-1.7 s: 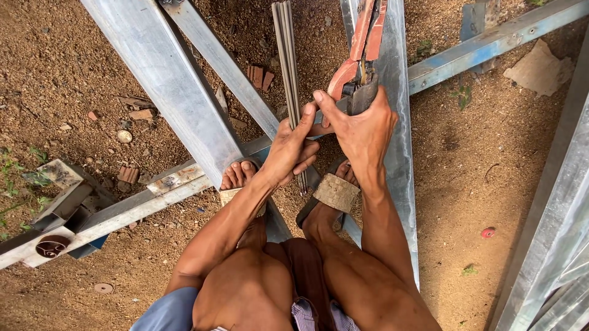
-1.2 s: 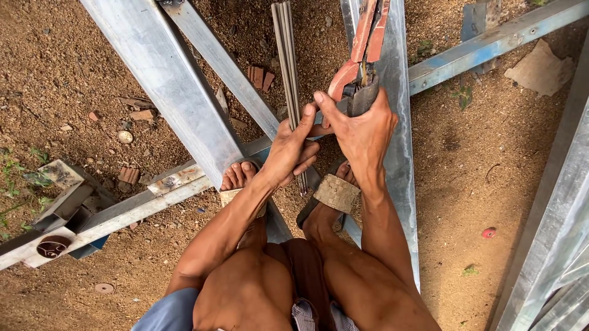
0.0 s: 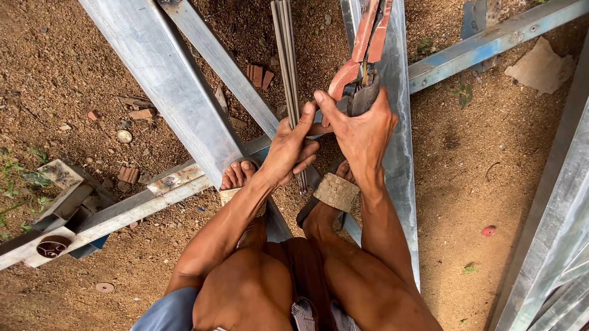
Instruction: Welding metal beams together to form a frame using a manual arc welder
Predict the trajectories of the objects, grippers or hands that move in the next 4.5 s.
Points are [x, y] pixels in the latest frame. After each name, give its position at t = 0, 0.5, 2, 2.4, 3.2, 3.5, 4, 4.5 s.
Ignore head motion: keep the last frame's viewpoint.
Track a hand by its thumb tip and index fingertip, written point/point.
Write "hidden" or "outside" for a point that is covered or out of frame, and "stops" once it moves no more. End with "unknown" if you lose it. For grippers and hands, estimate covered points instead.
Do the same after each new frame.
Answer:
left hand: [314, 104]/[321, 117] [313, 106]/[316, 123] [315, 100]/[315, 119] [314, 102]/[316, 121] [314, 108]/[314, 127] [312, 108]/[314, 124] [312, 100]/[313, 119] [313, 100]/[315, 118]
right hand: [317, 91]/[375, 84] [318, 90]/[370, 84] [318, 92]/[368, 84] [318, 93]/[368, 86] [318, 98]/[362, 92] stops

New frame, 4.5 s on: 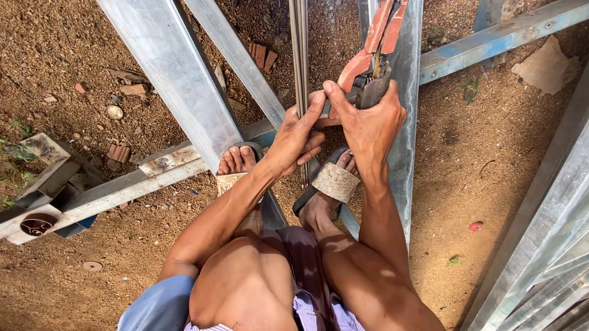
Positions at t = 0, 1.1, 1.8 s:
right hand: [327, 84]/[374, 81] [328, 83]/[373, 78] [326, 83]/[364, 91]

